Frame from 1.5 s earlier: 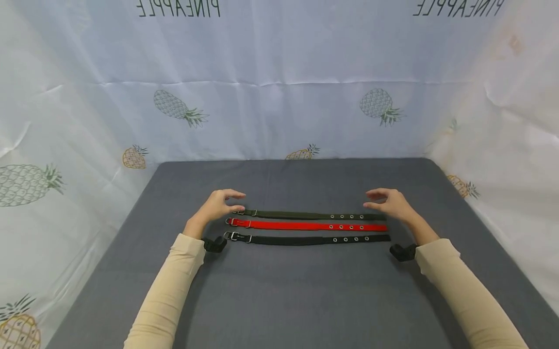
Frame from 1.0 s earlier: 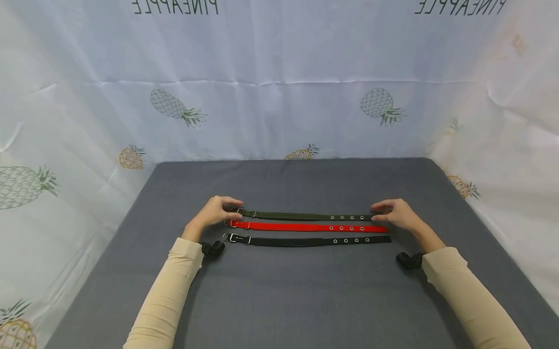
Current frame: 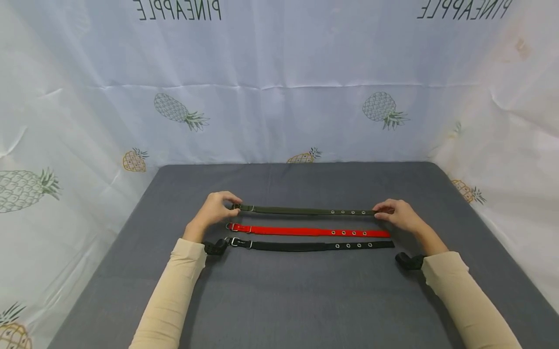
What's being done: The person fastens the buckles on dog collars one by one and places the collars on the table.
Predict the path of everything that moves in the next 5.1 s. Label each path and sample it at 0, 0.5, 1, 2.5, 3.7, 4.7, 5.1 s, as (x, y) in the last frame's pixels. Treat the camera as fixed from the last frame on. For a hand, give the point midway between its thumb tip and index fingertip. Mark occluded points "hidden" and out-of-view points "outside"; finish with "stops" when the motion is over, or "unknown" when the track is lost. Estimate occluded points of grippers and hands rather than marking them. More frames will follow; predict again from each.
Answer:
olive green dog collar: (309, 211) (308, 206) (308, 195) (306, 217) (312, 232) (307, 232) (305, 237)
left hand: (238, 209) (234, 202) (233, 194) (270, 194) (294, 201) (298, 206) (297, 207)
right hand: (377, 215) (379, 208) (385, 198) (337, 190) (308, 197) (304, 200) (295, 204)

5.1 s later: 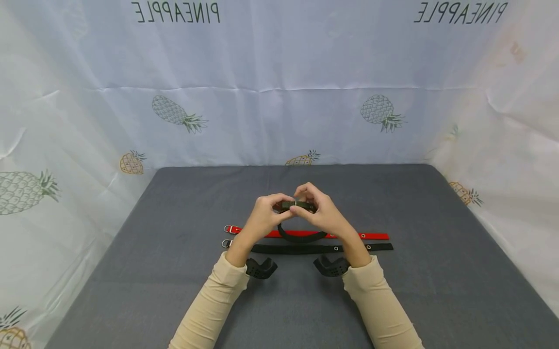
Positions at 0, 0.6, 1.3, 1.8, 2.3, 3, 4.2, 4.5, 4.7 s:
olive green dog collar: (303, 239) (306, 239) (302, 230) (301, 231) (303, 233) (297, 234) (303, 221) stops
left hand: (296, 209) (295, 207) (296, 203) (297, 206) (294, 200) (295, 202) (272, 185) stops
right hand: (293, 205) (301, 197) (302, 199) (297, 200) (301, 197) (296, 204) (302, 199) stops

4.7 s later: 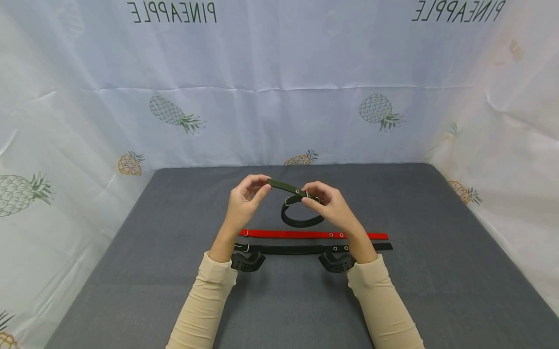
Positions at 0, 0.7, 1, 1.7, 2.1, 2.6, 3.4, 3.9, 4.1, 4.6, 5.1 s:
left hand: (269, 185) (274, 187) (286, 193) (292, 199) (291, 199) (291, 200) (291, 205) (297, 207) (300, 211) (298, 205) (299, 204)

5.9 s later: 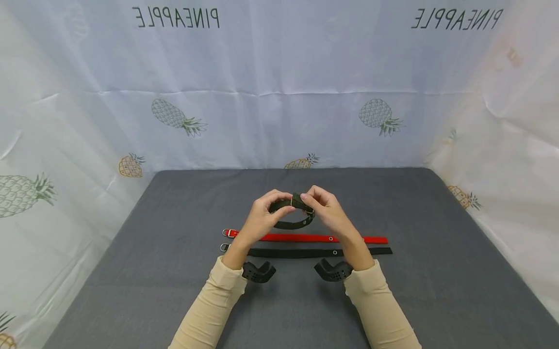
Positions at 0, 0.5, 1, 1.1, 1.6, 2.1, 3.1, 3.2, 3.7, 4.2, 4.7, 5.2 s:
olive green dog collar: (291, 225) (288, 223) (287, 223) (287, 223) (290, 225) (289, 231) (284, 224) (284, 223) (286, 218) (287, 213) (285, 197) (279, 188)
left hand: (295, 207) (292, 206) (292, 208) (292, 208) (294, 210) (292, 207) (283, 198) (282, 197) (281, 198) (267, 190) (257, 185) (254, 182)
right hand: (304, 202) (305, 205) (305, 206) (304, 207) (302, 204) (300, 209) (305, 206) (305, 207) (307, 204) (307, 200) (300, 187) (290, 181)

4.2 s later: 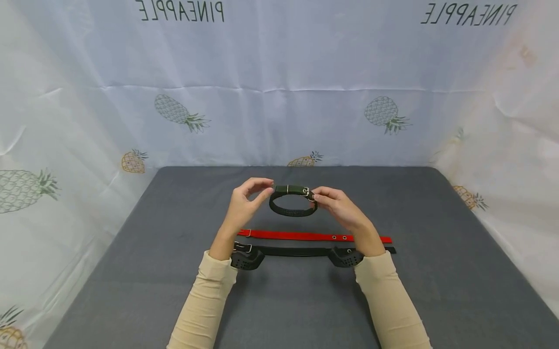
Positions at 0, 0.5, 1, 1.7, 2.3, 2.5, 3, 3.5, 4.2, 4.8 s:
olive green dog collar: (292, 212) (290, 196) (284, 187) (274, 182) (270, 183) stops
left hand: (271, 188) (261, 183) (258, 181) (258, 181) (257, 181) (257, 181) (258, 182) (256, 181) (249, 178) (255, 182)
right hand: (311, 199) (305, 186) (294, 180) (279, 185) (272, 191) (271, 195) (266, 203) (264, 209) (264, 206) (288, 201)

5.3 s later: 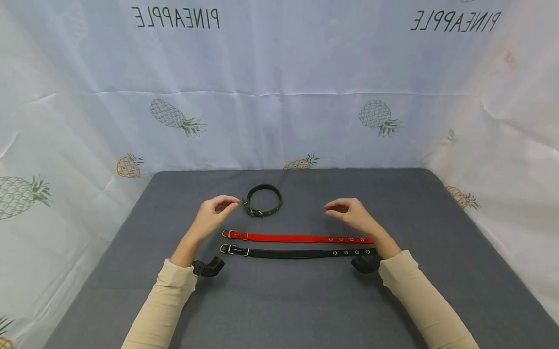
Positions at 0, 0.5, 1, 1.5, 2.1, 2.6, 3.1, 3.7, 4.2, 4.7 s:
red dog collar: (305, 238) (305, 238) (305, 238) (304, 239) (304, 236) (303, 229) (302, 217) (303, 209) (305, 197) (305, 204)
left hand: (237, 206) (231, 219) (235, 233) (237, 238) (237, 237) (234, 231) (231, 220) (229, 207) (229, 199) (238, 193)
right hand: (327, 213) (354, 225) (365, 236) (369, 241) (373, 239) (372, 228) (374, 216) (377, 204) (380, 198) (370, 189)

